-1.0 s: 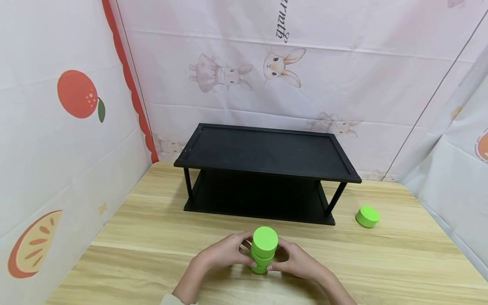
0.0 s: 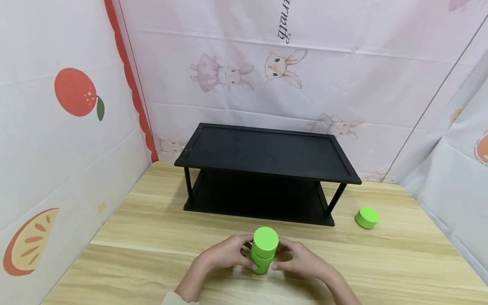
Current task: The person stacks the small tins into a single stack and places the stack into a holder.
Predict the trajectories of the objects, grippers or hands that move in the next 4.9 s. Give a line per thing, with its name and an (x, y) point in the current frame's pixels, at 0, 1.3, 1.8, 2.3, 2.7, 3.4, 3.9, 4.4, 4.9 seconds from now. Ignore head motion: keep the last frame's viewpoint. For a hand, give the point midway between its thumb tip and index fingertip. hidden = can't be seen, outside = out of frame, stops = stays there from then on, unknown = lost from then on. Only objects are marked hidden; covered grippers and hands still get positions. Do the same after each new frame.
right hand: (265, 253) (354, 199) (373, 196) (369, 206) (365, 211) (364, 213) stops

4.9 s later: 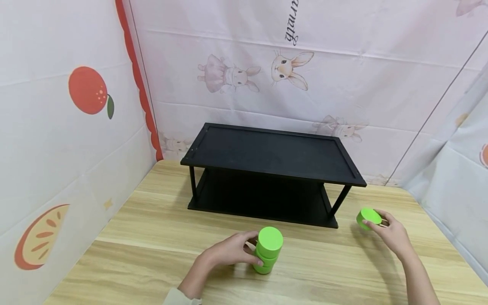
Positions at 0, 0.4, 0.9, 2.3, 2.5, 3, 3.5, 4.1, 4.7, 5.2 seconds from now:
small round green tin: (369, 219) (369, 219) (369, 221) (365, 221) (363, 221) (358, 220) (352, 220) (346, 218) (338, 216) (332, 216)
right hand: (365, 215) (366, 215) (365, 218) (360, 217) (359, 217) (353, 216) (348, 215) (342, 213) (334, 211) (328, 212)

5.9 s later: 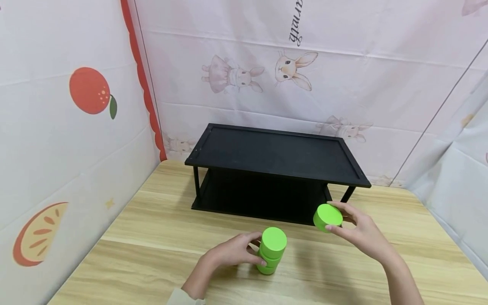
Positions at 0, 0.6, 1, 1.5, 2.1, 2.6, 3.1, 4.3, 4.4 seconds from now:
small round green tin: (328, 218) (321, 218) (317, 217) (312, 216) (304, 218) (300, 219) (296, 220) (283, 227) (282, 228)
right hand: (323, 214) (315, 214) (312, 213) (307, 214) (300, 215) (295, 217) (291, 218) (277, 224) (277, 225)

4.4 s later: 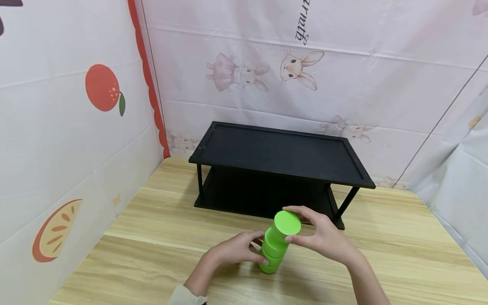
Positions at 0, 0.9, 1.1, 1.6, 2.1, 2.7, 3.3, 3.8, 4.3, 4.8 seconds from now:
right hand: (281, 225) (274, 230) (274, 230) (275, 232) (274, 235) stops

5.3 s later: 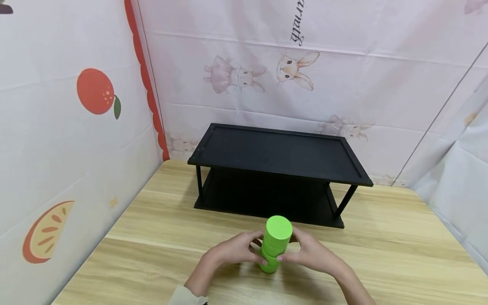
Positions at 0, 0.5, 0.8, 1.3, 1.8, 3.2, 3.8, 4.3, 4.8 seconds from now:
stack of green tins: (271, 254) (273, 254) (272, 254) (273, 254) (272, 254) (271, 253) (273, 245) (274, 236) (274, 228)
small round green tin: (278, 231) (278, 232) (278, 231) (277, 232) (277, 232) (276, 229) (278, 221) (279, 210) (280, 201)
left hand: (266, 252) (265, 256) (265, 255) (266, 255) (265, 255) (264, 258) (266, 252) (267, 244) (267, 237)
right hand: (272, 239) (273, 252) (271, 254) (270, 254) (270, 254) (267, 261) (269, 252) (269, 244) (271, 236)

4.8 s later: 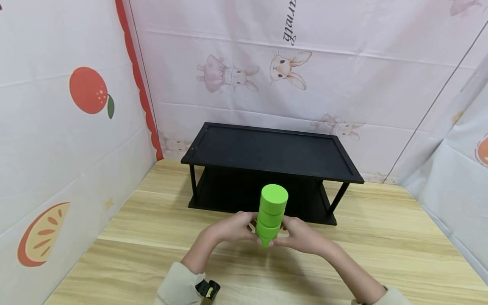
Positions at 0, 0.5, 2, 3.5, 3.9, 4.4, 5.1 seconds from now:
stack of green tins: (268, 225) (269, 218) (272, 204) (271, 200) (272, 198) (273, 195) (272, 192)
small round green tin: (274, 199) (276, 191) (275, 175) (273, 171) (274, 168) (278, 166) (277, 163)
left hand: (261, 235) (262, 227) (265, 213) (264, 209) (265, 207) (266, 203) (265, 200)
right hand: (264, 233) (265, 226) (269, 211) (268, 207) (269, 205) (269, 203) (269, 199)

